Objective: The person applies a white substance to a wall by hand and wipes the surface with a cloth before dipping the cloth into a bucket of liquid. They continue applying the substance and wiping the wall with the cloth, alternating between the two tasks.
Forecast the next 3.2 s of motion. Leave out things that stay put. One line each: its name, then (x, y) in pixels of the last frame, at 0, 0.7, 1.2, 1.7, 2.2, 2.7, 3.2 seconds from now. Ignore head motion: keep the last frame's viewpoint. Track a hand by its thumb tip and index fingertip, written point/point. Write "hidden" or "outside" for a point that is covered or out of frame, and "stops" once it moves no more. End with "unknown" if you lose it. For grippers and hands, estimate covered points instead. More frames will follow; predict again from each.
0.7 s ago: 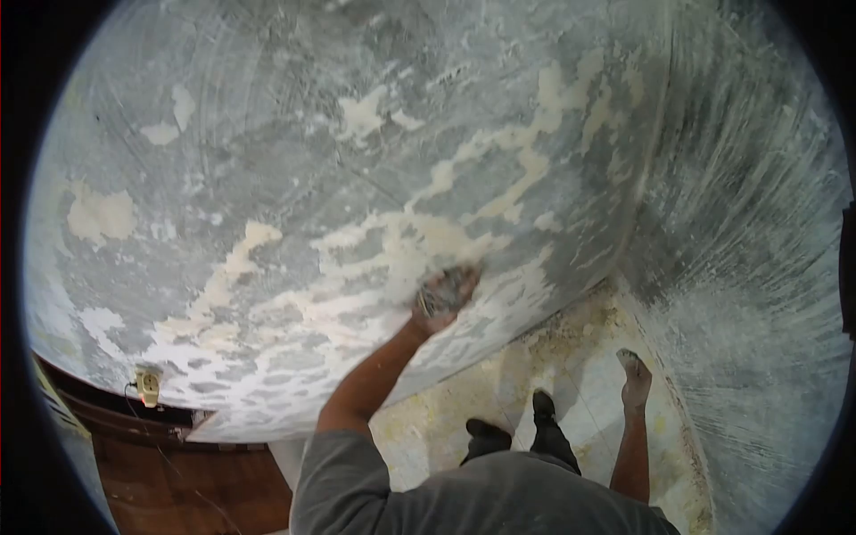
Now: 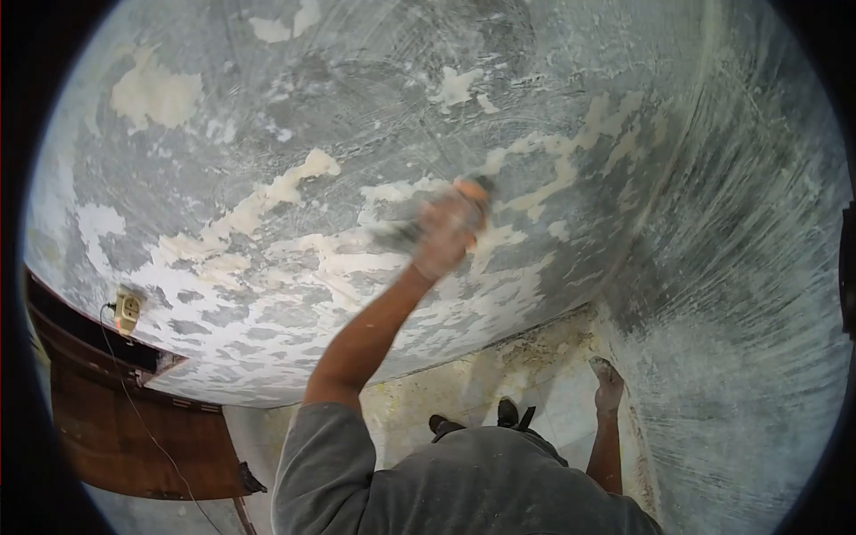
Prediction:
grey cloth bunched with an orange-handled tool: (435, 221) (405, 165) (469, 368) (413, 380) (383, 387) (400, 386) (482, 394)
flat scraper coated in white putty: (601, 366) (610, 359) (520, 330) (423, 329) (392, 351) (408, 355) (465, 346)
left hand: (460, 223)/(466, 205) (445, 175)/(460, 147) (477, 346)/(487, 326) (414, 332)/(428, 333) (397, 361)/(403, 359) (400, 331)/(412, 349) (476, 361)/(472, 351)
right hand: (606, 367)/(598, 361) (610, 361)/(609, 351) (536, 323)/(528, 319) (424, 344)/(420, 326) (397, 357)/(384, 345) (406, 359)/(406, 337) (489, 339)/(456, 347)

